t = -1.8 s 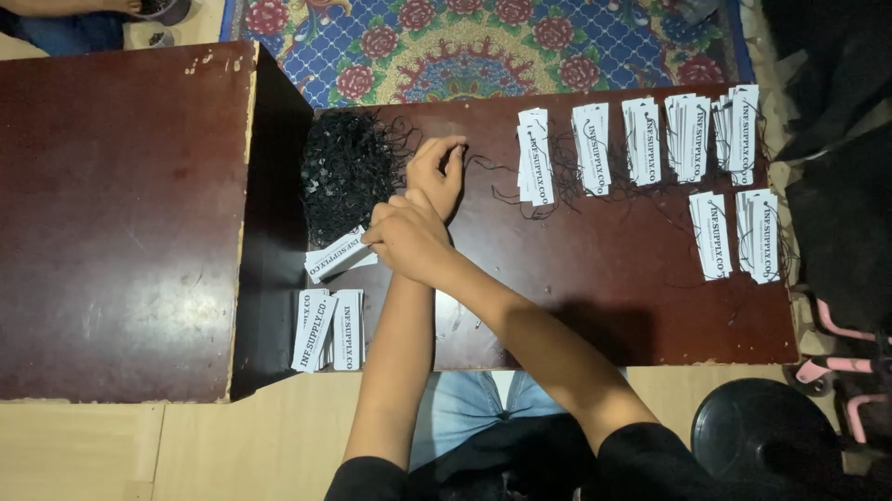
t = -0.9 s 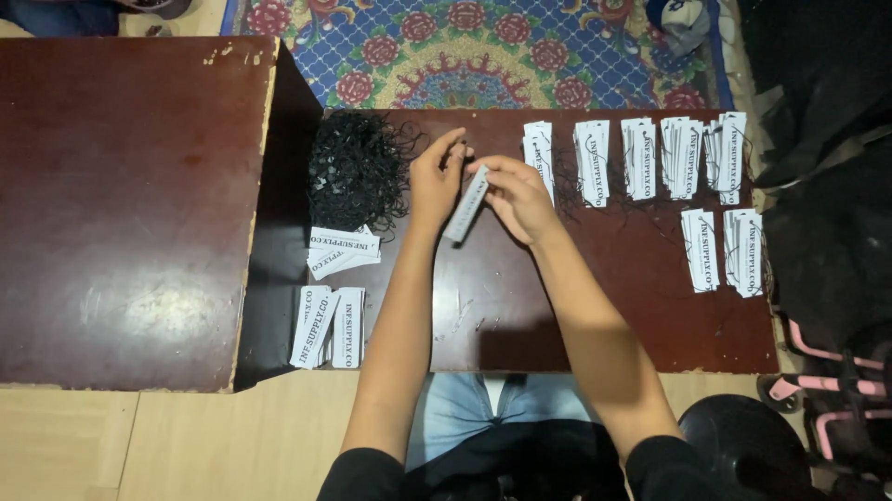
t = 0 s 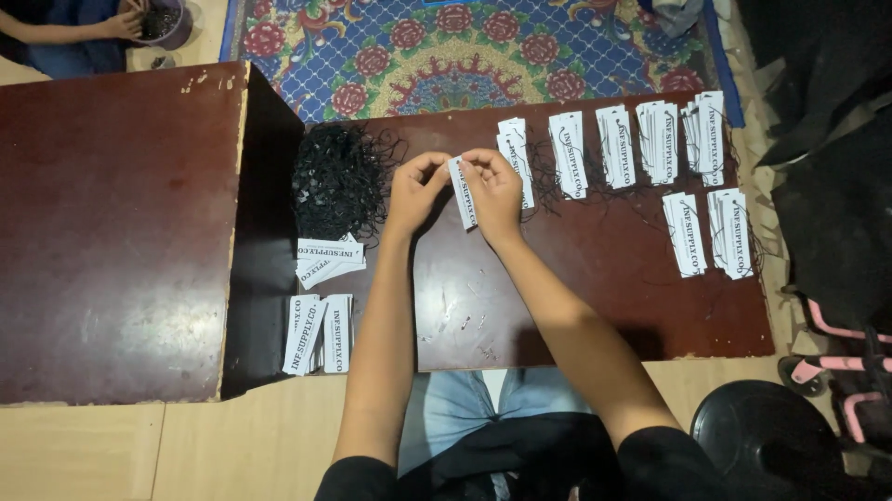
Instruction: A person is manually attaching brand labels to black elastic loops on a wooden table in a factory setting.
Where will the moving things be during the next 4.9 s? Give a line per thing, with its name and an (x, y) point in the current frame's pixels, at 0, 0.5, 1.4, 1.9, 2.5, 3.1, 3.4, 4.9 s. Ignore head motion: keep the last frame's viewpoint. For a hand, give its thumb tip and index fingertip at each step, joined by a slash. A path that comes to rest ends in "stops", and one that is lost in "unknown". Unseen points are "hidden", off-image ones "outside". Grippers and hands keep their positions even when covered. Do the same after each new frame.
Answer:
white brand label: (464, 192) (462, 194) (457, 188) (458, 180) (447, 172) (434, 164) (439, 171) (684, 224)
black elastic loop: hidden hidden hidden hidden (416, 193) (424, 171) (434, 167) hidden
left hand: (453, 162)/(459, 160) (441, 159)/(448, 169) (444, 165)/(453, 169) (438, 156)/(455, 168) (418, 151)/(420, 153) (406, 148)/(408, 145) (414, 149)/(413, 147) (388, 146)/(406, 151)
right hand: (463, 161)/(464, 155) (461, 165)/(462, 156) (459, 165)/(457, 158) (455, 169)/(453, 163) (409, 267)/(408, 262) (433, 193)/(436, 190) (430, 186)/(443, 176) (682, 237)/(689, 229)

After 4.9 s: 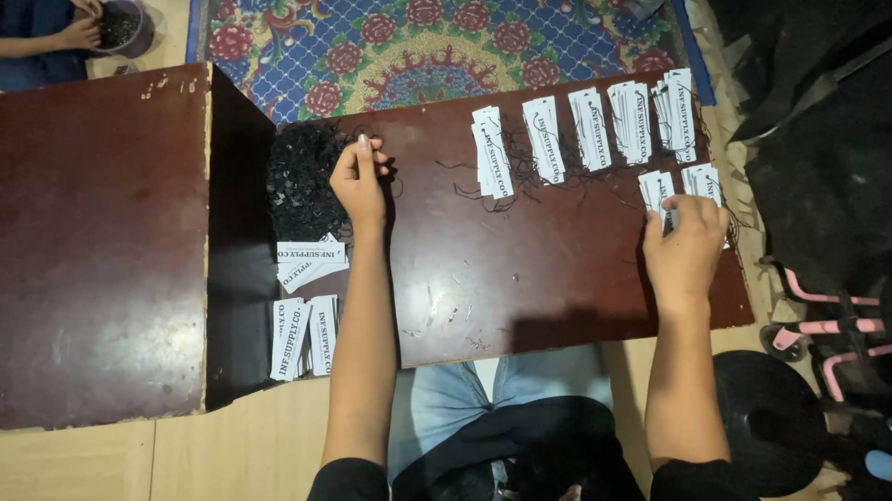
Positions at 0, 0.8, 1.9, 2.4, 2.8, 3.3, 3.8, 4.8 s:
black elastic loop: hidden hidden (379, 166) (403, 171) (412, 158) (418, 160) (424, 178) hidden
left hand: (361, 141)/(380, 145) (313, 150)/(355, 147) (343, 156)/(378, 144) (338, 152)/(373, 162) (405, 154)/(410, 142) (416, 159)/(416, 152) (414, 159)/(375, 181) (421, 159)/(418, 153)
right hand: (659, 214)/(665, 206) (527, 214)/(528, 208) (394, 183)/(396, 189) (464, 160)/(455, 158) (424, 156)/(419, 163) (426, 158)/(420, 162) (339, 217)/(347, 214) (343, 239)/(335, 232)

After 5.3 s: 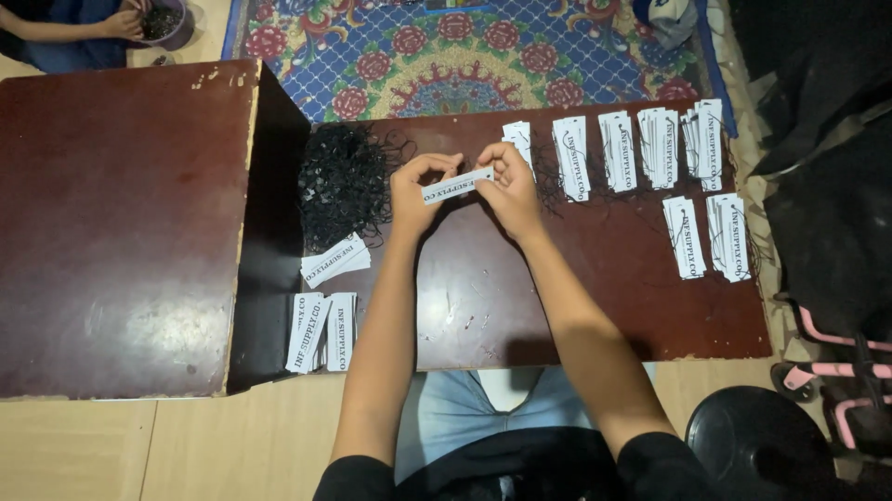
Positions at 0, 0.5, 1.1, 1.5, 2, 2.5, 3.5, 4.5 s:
white brand label: (459, 185) (478, 198) (478, 183) (481, 181) (480, 183) (481, 182) (488, 179) (470, 168)
left hand: (463, 171)/(458, 172) (454, 168)/(456, 162) (463, 172)/(468, 162) (463, 176)/(465, 171) (467, 176)/(464, 174) (465, 173)/(461, 172) (465, 171)/(474, 169) (438, 155)/(441, 154)
right hand: (479, 182)/(484, 159) (477, 182)/(487, 156) (479, 174)/(477, 163) (479, 175)/(473, 170) (473, 177)/(465, 172) (475, 176)/(468, 169) (479, 171)/(478, 169) (484, 183)/(486, 178)

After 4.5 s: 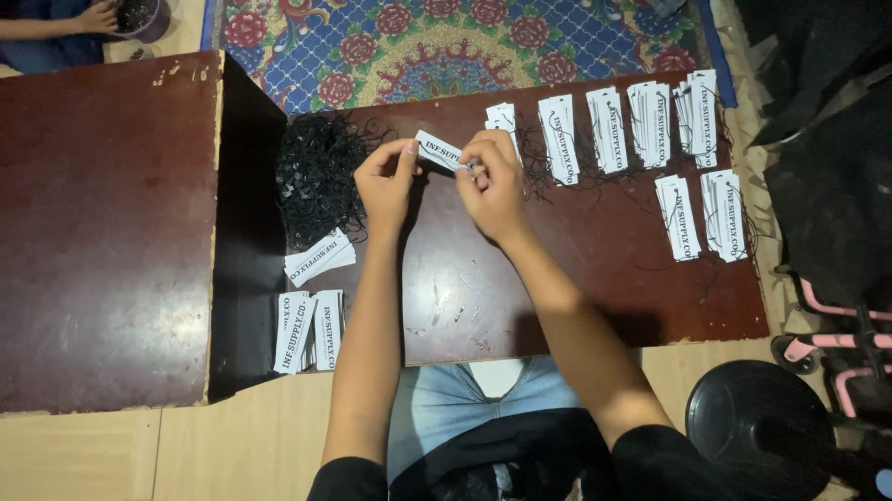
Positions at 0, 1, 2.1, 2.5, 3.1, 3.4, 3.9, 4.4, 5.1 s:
white brand label: (447, 154) (695, 205) (674, 219) stops
black elastic loop: hidden hidden hidden hidden (406, 155) (408, 155) (389, 157) (405, 159) (427, 161)
left hand: (415, 142)/(417, 140) (412, 136)/(424, 144) (297, 162)/(352, 155) (296, 160)/(351, 153) (389, 145)/(404, 177) (387, 139)/(410, 161) (370, 135)/(379, 132) (328, 139)/(339, 139) (408, 144)/(415, 147)
right hand: (462, 170)/(464, 165) (687, 218)/(698, 211) (419, 230)/(409, 213) (398, 178)/(380, 166) (414, 162)/(408, 155) (421, 156)/(416, 155) (397, 186)/(397, 187) (402, 208)/(411, 221) (386, 202)/(403, 210)

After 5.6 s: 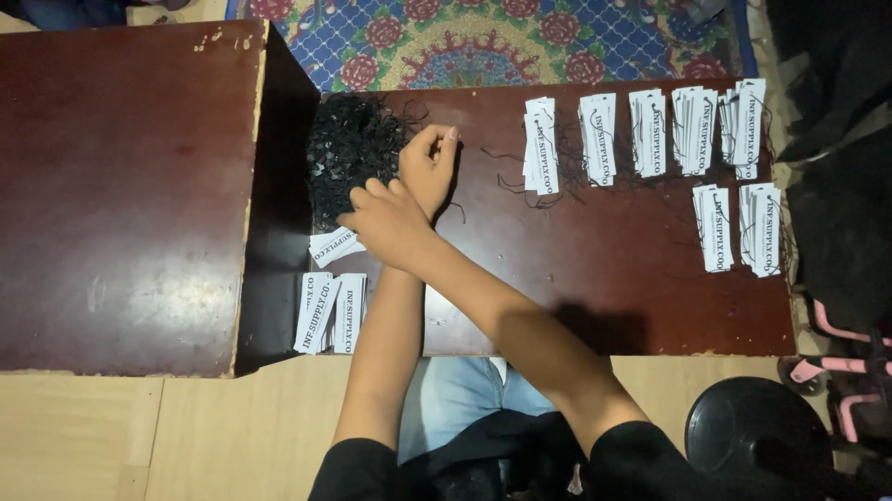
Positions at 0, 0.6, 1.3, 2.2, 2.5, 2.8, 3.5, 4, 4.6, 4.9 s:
white brand label: (336, 242) (341, 217) (498, 172) (494, 166) (497, 162) (501, 163) (458, 140) (464, 138) (509, 138) (705, 197)
left hand: (454, 132)/(458, 140) (452, 135)/(456, 136) (478, 148)/(473, 140) (482, 151)/(484, 144) (486, 152)/(490, 143) (483, 149)/(493, 146) (431, 126)/(436, 125) (427, 124)/(432, 119) (441, 126)/(451, 121) (439, 121)/(451, 123)
right hand: (363, 230)/(354, 228) (360, 221)/(346, 203) (498, 156)/(503, 132) (490, 161)/(486, 142) (493, 155)/(490, 141) (495, 148)/(492, 144) (483, 191)/(488, 205) (485, 183)/(484, 184) (515, 166)/(523, 155) (689, 222)/(705, 217)

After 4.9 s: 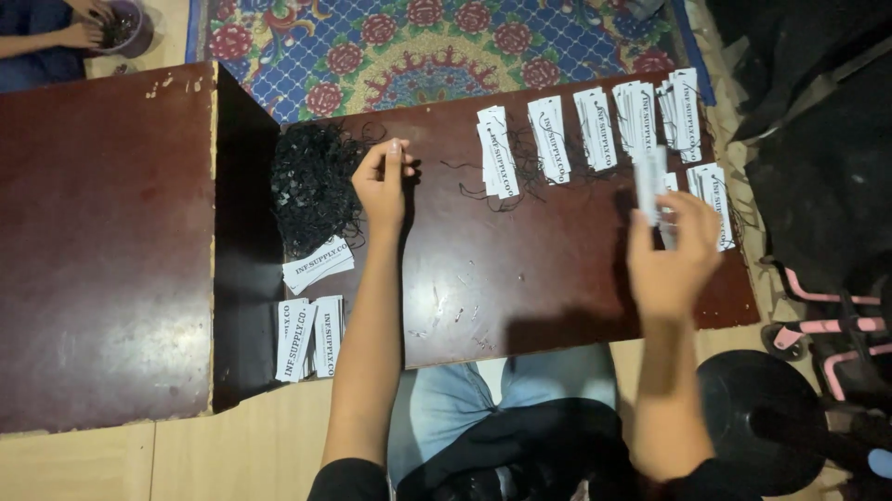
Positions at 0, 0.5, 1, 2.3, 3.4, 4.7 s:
white brand label: (648, 185) (665, 206) stops
left hand: (394, 142)/(407, 141) (387, 146)/(403, 150) (304, 160)/(354, 146) (415, 148)/(409, 179) (377, 141)/(362, 140) (313, 158)/(320, 152)
right hand: (639, 210)/(652, 204) (669, 225)/(678, 218) (545, 203)/(543, 198) (455, 156)/(449, 156) (473, 152)/(472, 152) (455, 172)/(455, 176)

